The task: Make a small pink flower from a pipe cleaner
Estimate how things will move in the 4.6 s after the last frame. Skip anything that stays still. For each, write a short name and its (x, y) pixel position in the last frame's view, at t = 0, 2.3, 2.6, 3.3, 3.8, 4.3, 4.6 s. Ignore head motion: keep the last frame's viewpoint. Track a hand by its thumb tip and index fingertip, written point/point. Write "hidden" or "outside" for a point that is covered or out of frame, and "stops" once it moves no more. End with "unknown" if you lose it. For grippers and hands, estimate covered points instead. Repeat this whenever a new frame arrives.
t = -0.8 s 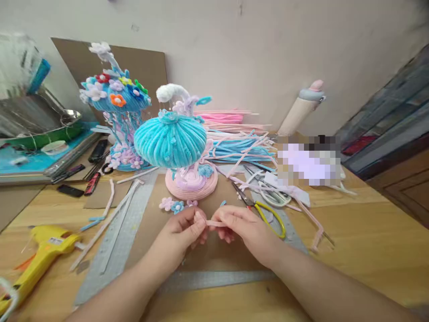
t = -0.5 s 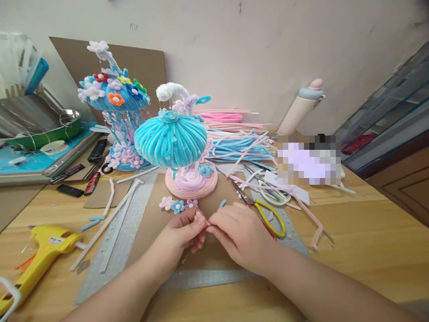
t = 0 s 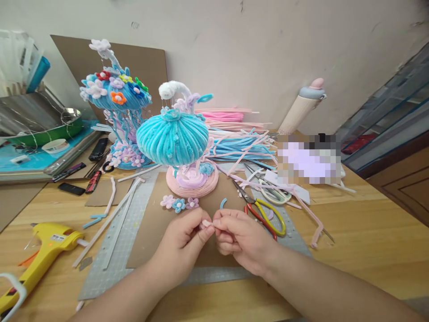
pink pipe cleaner flower: (206, 224) (248, 236) (251, 233) (250, 221) (217, 226) (205, 227) (206, 226)
scissors with red and yellow handles: (259, 208) hidden (318, 303) (272, 241) (255, 218) (259, 210) (259, 210)
left hand: (213, 225)/(209, 238) (267, 244)/(258, 252) (261, 232)/(261, 238) (255, 222)/(256, 225) (228, 225)/(214, 223) (202, 227)/(201, 225) (202, 222)/(201, 228)

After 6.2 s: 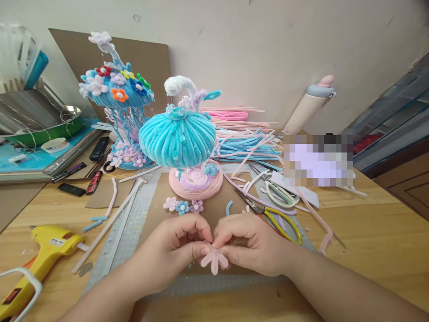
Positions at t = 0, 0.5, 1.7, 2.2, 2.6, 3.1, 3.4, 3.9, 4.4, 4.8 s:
pink pipe cleaner flower: (214, 259) (214, 255) (214, 230) (210, 226) (210, 234) (210, 230) (208, 227) (209, 225) (205, 218) (206, 222)
left hand: (215, 245)/(209, 248) (217, 242)/(210, 243) (212, 226)/(211, 222) (217, 226)/(214, 227) (217, 231)/(212, 234) (216, 227)/(215, 232) (216, 224)/(213, 234) (211, 226)/(211, 231) (210, 216)/(213, 222) (215, 223)/(212, 230)
right hand: (217, 252)/(215, 257) (213, 248)/(215, 250) (217, 230)/(217, 232) (221, 234)/(218, 235) (220, 234)/(214, 235) (219, 232)/(217, 236) (219, 232)/(213, 237) (216, 230)/(220, 236) (215, 221)/(214, 222) (217, 230)/(211, 233)

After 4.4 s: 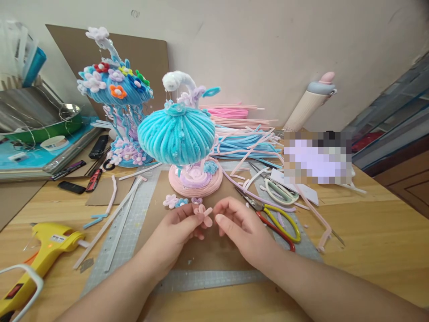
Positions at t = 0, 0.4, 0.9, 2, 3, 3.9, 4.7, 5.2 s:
pink pipe cleaner flower: (204, 215) (206, 219) (207, 220) (210, 223) (207, 222) (204, 219) (208, 224) (210, 232)
left hand: (209, 213)/(212, 219) (214, 219)/(211, 226) (216, 223)/(210, 225) (216, 224)/(210, 232) (214, 228)/(207, 231) (211, 220)/(208, 226) (215, 222)/(210, 224) (216, 233)/(211, 235)
right hand: (214, 218)/(213, 219) (216, 226)/(210, 230) (211, 221)/(213, 223) (214, 226)/(215, 229) (215, 227)/(213, 235) (214, 228)/(210, 232) (216, 208)/(218, 218) (207, 227)/(214, 232)

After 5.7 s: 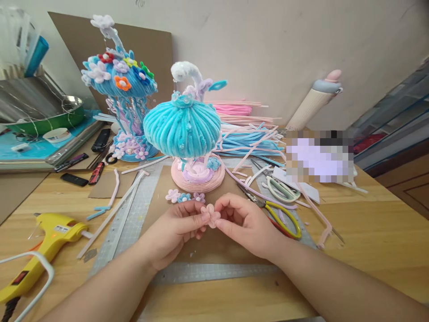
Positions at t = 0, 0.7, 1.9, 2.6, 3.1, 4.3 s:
pink pipe cleaner flower: (211, 216) (214, 229) (214, 217) (215, 217) (215, 215) (215, 213)
left hand: (212, 214)/(211, 216) (218, 225)/(218, 232) (217, 214)/(216, 214) (211, 220)/(215, 216) (210, 219)/(214, 219) (217, 213)/(214, 218)
right hand: (215, 219)/(217, 216) (220, 232)/(215, 230) (213, 215)/(217, 218) (215, 217)/(219, 222) (216, 215)/(219, 218) (215, 214)/(219, 217)

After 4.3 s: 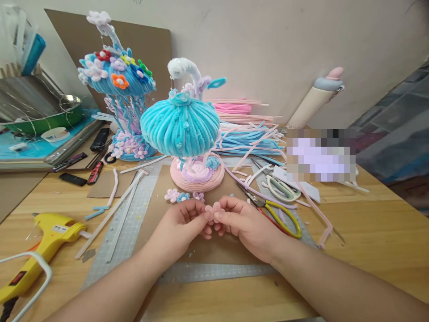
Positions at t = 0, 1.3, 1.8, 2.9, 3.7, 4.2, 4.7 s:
left hand: (216, 213)/(213, 218) (214, 220)/(216, 222) (216, 215)/(210, 219) (215, 220)/(215, 219) (210, 218)/(214, 217) (210, 224)/(214, 224) (212, 211)/(209, 207)

